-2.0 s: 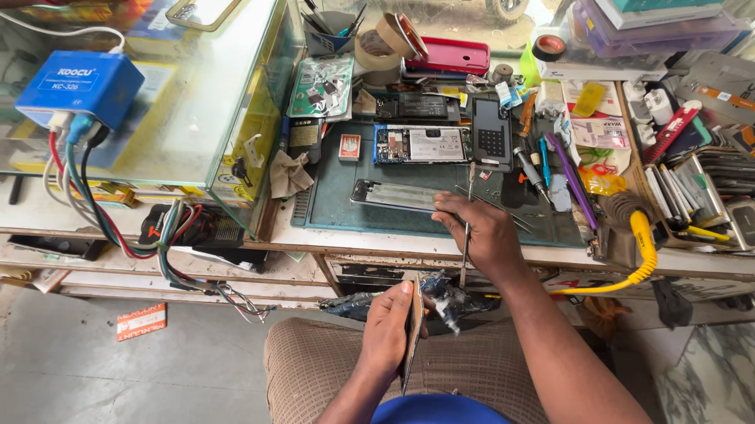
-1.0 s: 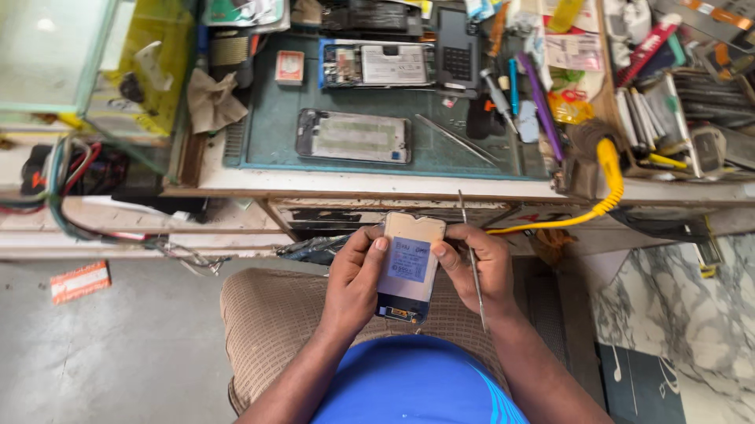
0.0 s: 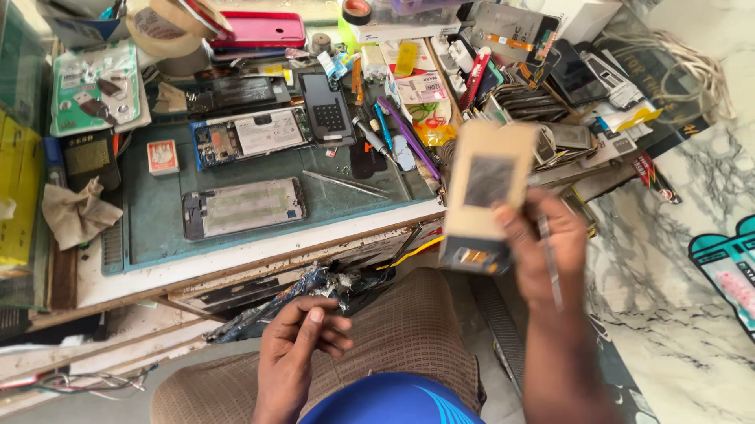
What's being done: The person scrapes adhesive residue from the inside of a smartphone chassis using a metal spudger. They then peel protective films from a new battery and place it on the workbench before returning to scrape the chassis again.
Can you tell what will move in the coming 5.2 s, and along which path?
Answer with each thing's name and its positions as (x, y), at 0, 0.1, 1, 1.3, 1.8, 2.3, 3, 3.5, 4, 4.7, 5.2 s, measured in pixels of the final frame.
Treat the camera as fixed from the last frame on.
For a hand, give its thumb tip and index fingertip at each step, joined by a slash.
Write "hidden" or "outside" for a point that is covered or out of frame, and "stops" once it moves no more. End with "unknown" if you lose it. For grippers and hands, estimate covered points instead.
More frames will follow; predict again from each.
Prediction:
phone display panel with gold backing: (487, 197) (434, 238) (287, 290) (290, 285) (269, 292) (249, 295) (286, 300) (236, 303) (292, 281) (309, 300) (317, 300)
metal spudger: (549, 253) (506, 278) (396, 278) (375, 290) (396, 301) (381, 313) (382, 312) (319, 232) (361, 273) (379, 270) (394, 279)
left hand: (318, 310)/(336, 304) (328, 316)/(342, 299) (271, 293)/(284, 275) (274, 290)/(288, 275) (253, 288)/(261, 264) (240, 284)/(251, 261) (282, 287)/(290, 271) (227, 287)/(239, 268) (292, 276)/(293, 259) (303, 279)/(310, 265) (307, 278)/(309, 262)
right hand: (493, 216)/(494, 200) (454, 250)/(452, 233) (363, 276)/(358, 267) (353, 298)/(342, 282) (358, 308)/(365, 286) (358, 309)/(352, 303) (354, 311)/(332, 298) (297, 252)/(283, 216) (326, 300)/(316, 265) (431, 259)/(362, 257) (437, 249)/(372, 256)

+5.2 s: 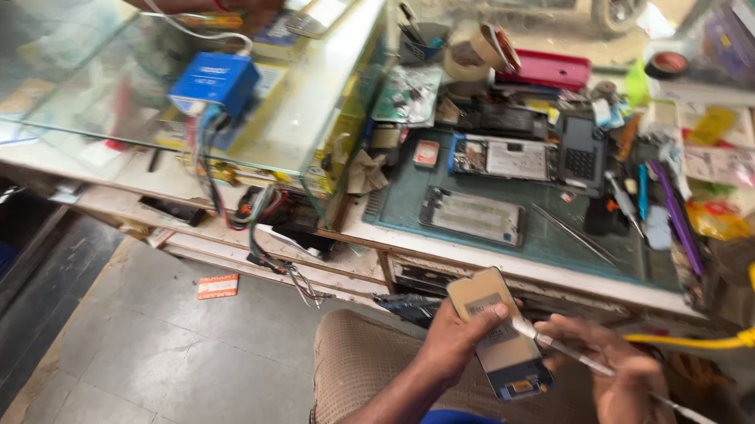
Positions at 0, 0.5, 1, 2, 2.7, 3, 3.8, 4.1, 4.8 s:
phone display panel with gold backing: (499, 333) (502, 355) (499, 358) (500, 365) (496, 361) (491, 361) (494, 359) (499, 365) (407, 259)
metal spudger: (590, 363) (644, 408) outside outside outside outside outside outside outside
left hand: (501, 309)/(505, 296) (511, 334)/(516, 319) (504, 334)/(511, 329) (510, 343)/(514, 334) (499, 337)/(506, 328) (496, 339)/(502, 330) (503, 338)/(503, 322) (512, 349)/(513, 337) (405, 250)/(400, 212)
right hand: (671, 365)/(569, 324) (597, 377)/(588, 362) (553, 391)/(548, 372) (543, 380)/(537, 359) (538, 397)/(532, 375) (542, 398)/(540, 382) (535, 406)/(534, 387) (532, 392)/(535, 376) (560, 387)/(561, 373)

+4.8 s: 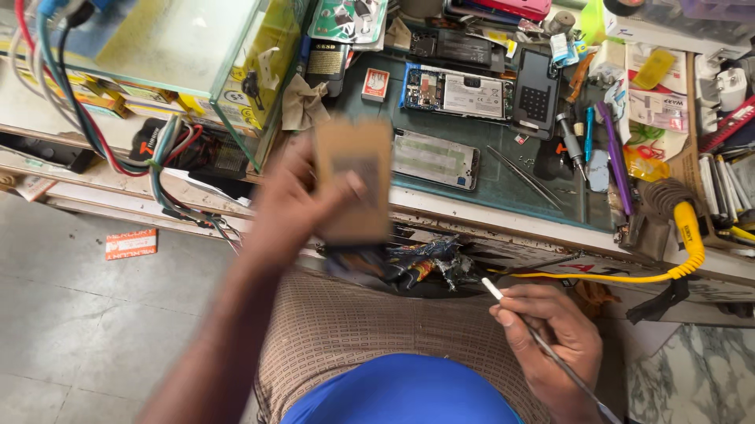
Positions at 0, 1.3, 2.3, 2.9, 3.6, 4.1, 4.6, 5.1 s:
phone display panel with gold backing: (354, 197) (500, 289) outside outside stops
smartphone chassis: (422, 157) (422, 157) (422, 157) (422, 157) (417, 168) (420, 251) (433, 342) (445, 338)
metal spudger: (552, 353) (573, 344) outside outside (464, 180) (496, 264) (511, 356) (556, 360)
left hand: (354, 183)/(346, 141) (480, 268)/(492, 241) (392, 287)/(404, 283) (391, 292)/(403, 287) (393, 293)/(405, 287) (318, 234)/(403, 237) (397, 276)/(450, 280) (424, 294)/(471, 307)
right hand: (506, 316)/(507, 303) (513, 316)/(525, 299) outside outside (432, 202)/(459, 171) (450, 288)/(484, 244) (468, 376)/(505, 353) (498, 375)/(537, 349)

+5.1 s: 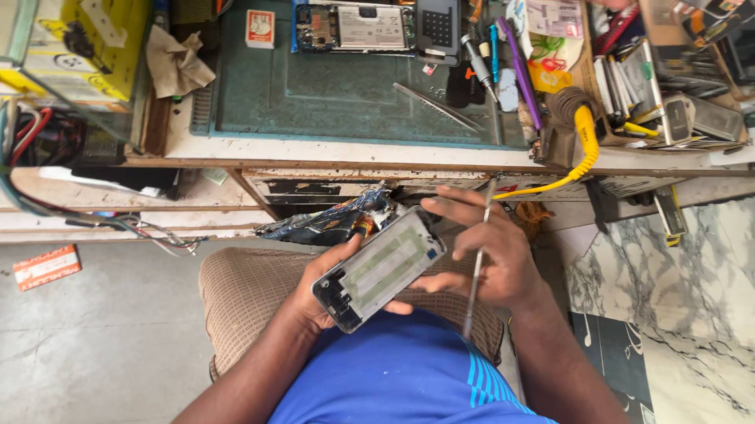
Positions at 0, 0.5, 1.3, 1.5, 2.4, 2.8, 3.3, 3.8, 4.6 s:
metal spudger: (479, 261) (503, 271) (467, 281) (453, 278) (410, 313) (405, 321) stops
left hand: (352, 232)/(405, 236) (359, 226)/(404, 214) (359, 231)/(403, 225) (356, 222)/(403, 209) (366, 223)/(406, 213) (369, 225)/(408, 217) (370, 226)/(408, 218) (369, 230)/(406, 221) (373, 235)/(411, 230)
right hand: (428, 288)/(461, 256) (512, 269)/(454, 250) (435, 255)/(425, 242) (421, 255)/(420, 236) (366, 299)/(367, 290) (361, 313)/(359, 303) (352, 321)/(353, 311) (353, 317)/(356, 308) (358, 325)/(361, 316)

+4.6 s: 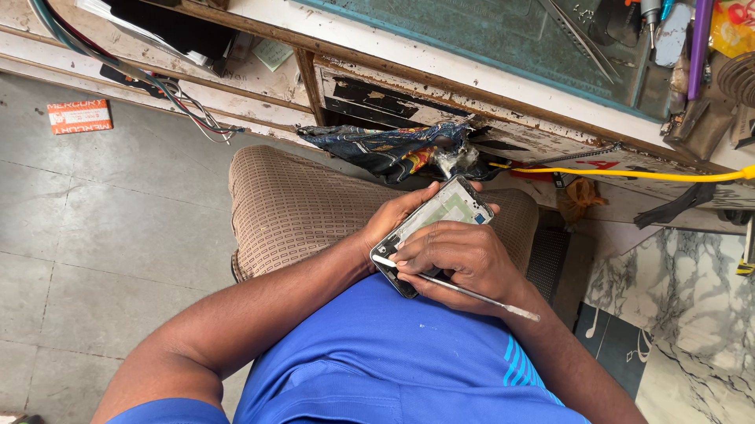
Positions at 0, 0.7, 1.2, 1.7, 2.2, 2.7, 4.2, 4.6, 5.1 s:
smartphone chassis: (432, 236) (433, 233) (428, 236) (432, 234) (431, 235) (432, 234) (428, 234) (423, 227) (421, 224)
metal spudger: (455, 287) (464, 287) (500, 257) (496, 265) (498, 263) (522, 254) (552, 255) (520, 249) (490, 261)
left hand: (436, 182)/(480, 187) (436, 178)/(480, 184) (433, 179)/(479, 185) (435, 176)/(484, 180) (434, 177)/(483, 182) (440, 176)/(492, 182) (442, 177)/(491, 200) (431, 173)/(483, 187) (433, 163)/(492, 178)
right hand: (404, 278)/(410, 270) (414, 260)/(422, 254) (453, 223)/(465, 218) (447, 235)/(457, 226) (454, 228)/(463, 222) (476, 212)/(491, 207) (490, 207)/(502, 204) (477, 209)/(488, 201) (439, 226)/(451, 223)

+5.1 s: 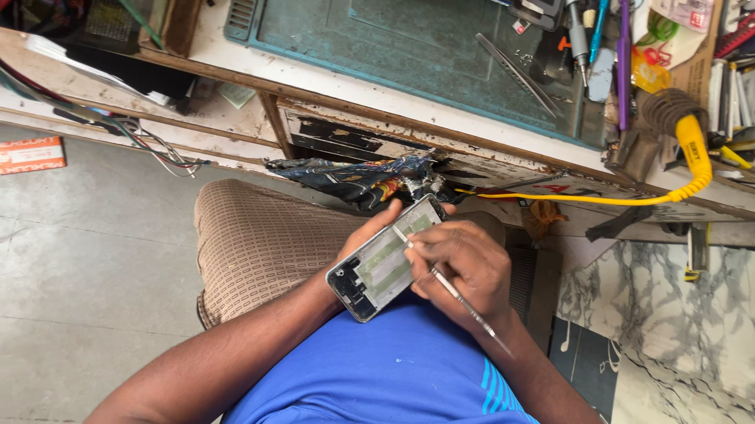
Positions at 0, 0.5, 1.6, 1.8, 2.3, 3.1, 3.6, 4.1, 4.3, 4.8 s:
metal spudger: (454, 292) (444, 303) (447, 304) (459, 298) (437, 324) (448, 319) (460, 311) (472, 299) (470, 301) (482, 277)
left hand: (397, 198)/(452, 210) (402, 201)/(453, 211) (399, 203)/(454, 214) (399, 202)/(451, 211) (398, 204)/(447, 210) (400, 203)/(450, 211) (400, 208)/(450, 216) (401, 211)/(448, 218) (398, 209)/(447, 217) (396, 212)/(444, 227)
right hand: (404, 260)/(415, 257) (395, 271)/(405, 266) (403, 266)/(413, 264) (407, 267)/(417, 261) (383, 296)/(393, 291) (394, 282)/(405, 278) (405, 275)/(417, 272) (420, 260)/(432, 257) (420, 258)/(431, 255) (440, 235)/(450, 232)

